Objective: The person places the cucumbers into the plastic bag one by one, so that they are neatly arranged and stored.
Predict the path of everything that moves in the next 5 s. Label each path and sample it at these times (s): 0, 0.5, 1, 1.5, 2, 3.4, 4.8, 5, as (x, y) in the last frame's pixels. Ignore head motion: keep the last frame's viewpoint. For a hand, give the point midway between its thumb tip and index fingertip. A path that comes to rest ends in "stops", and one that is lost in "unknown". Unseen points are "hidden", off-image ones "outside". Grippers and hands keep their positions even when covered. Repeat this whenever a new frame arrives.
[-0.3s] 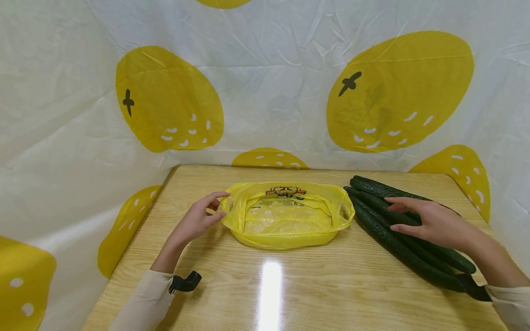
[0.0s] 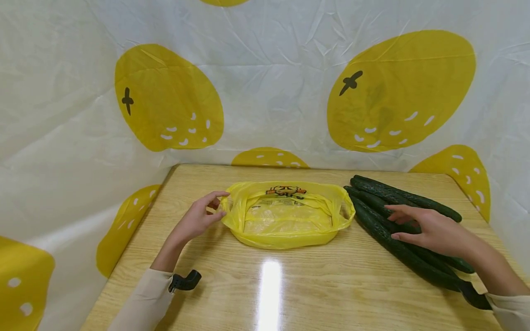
dark green cucumber with a pointed tip: (404, 251) (404, 251) (404, 251) (404, 251) (404, 251) (407, 253) (404, 210) (398, 205)
right hand: (396, 223) (395, 232) (394, 236) (393, 239) (393, 240) (399, 249) (405, 212) (397, 207)

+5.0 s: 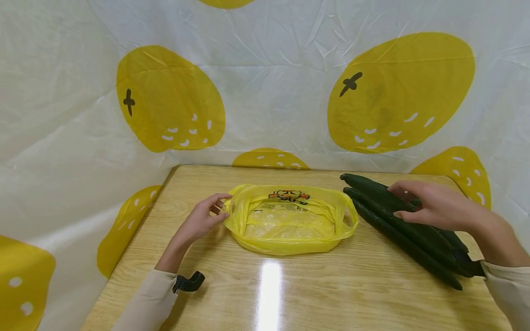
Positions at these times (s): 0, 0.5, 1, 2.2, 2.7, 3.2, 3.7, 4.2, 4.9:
dark green cucumber with a pointed tip: (398, 204) (376, 199) (355, 188) (313, 191) (307, 204) (302, 208) (297, 215) (295, 219) (296, 224)
right hand: (398, 207) (374, 196) (355, 186) (316, 192) (310, 204) (305, 209) (302, 215) (300, 222) (302, 227)

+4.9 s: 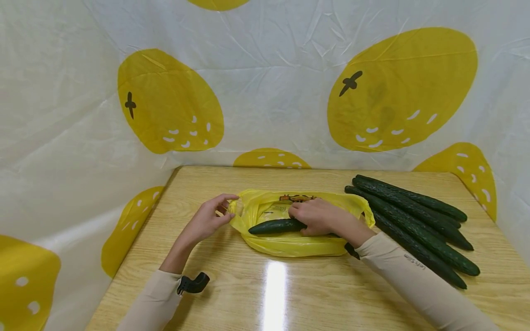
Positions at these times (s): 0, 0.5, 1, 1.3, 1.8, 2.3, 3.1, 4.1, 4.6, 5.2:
right hand: (303, 227) (303, 229) (314, 229) (313, 231) (313, 230) (315, 233) (315, 228) (348, 217) (366, 208) (387, 203)

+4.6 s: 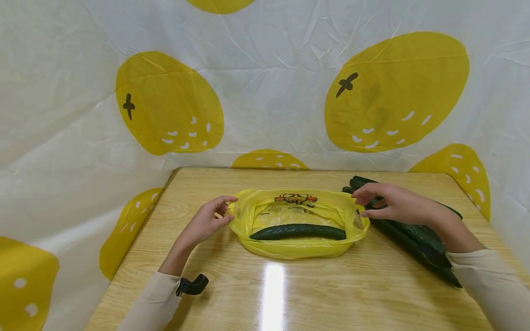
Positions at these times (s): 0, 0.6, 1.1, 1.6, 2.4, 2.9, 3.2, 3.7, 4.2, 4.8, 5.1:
dark green cucumber with a rounded tip: (411, 211) (411, 211) (411, 211) (411, 211) (411, 211) (411, 211) (411, 211) (411, 210) (411, 209) (409, 203) (402, 198)
right hand: (363, 207) (383, 202) (393, 199) (401, 198) (404, 201) (402, 202) (403, 202) (402, 202) (402, 203) (400, 197) (394, 194)

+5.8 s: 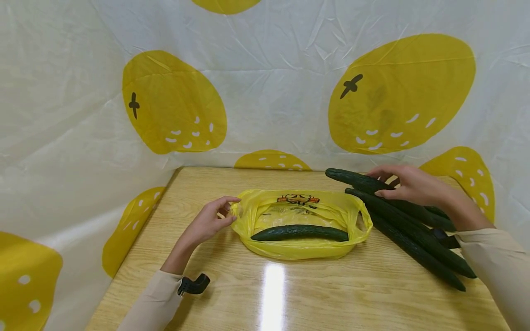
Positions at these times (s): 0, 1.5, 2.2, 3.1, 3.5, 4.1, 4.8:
dark green cucumber with a rounded tip: (387, 191) (343, 183) (324, 176) (304, 183) (300, 198) (298, 208) (293, 215)
right hand: (377, 186) (333, 178) (320, 171) (306, 182) (301, 197) (295, 208) (287, 216)

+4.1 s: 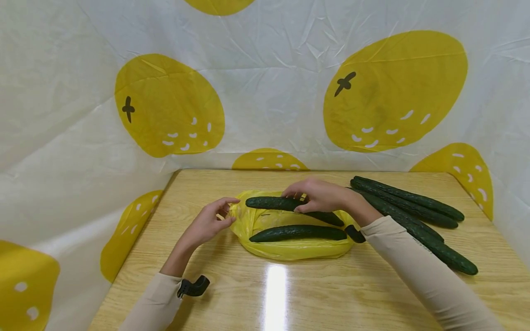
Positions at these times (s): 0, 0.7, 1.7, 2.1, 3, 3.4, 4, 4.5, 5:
dark green cucumber with a rounded tip: (296, 205) (290, 213) (292, 219) stops
right hand: (293, 206) (285, 214) (285, 221) (285, 222) (296, 218) (300, 220) (305, 220) (315, 215) (334, 202)

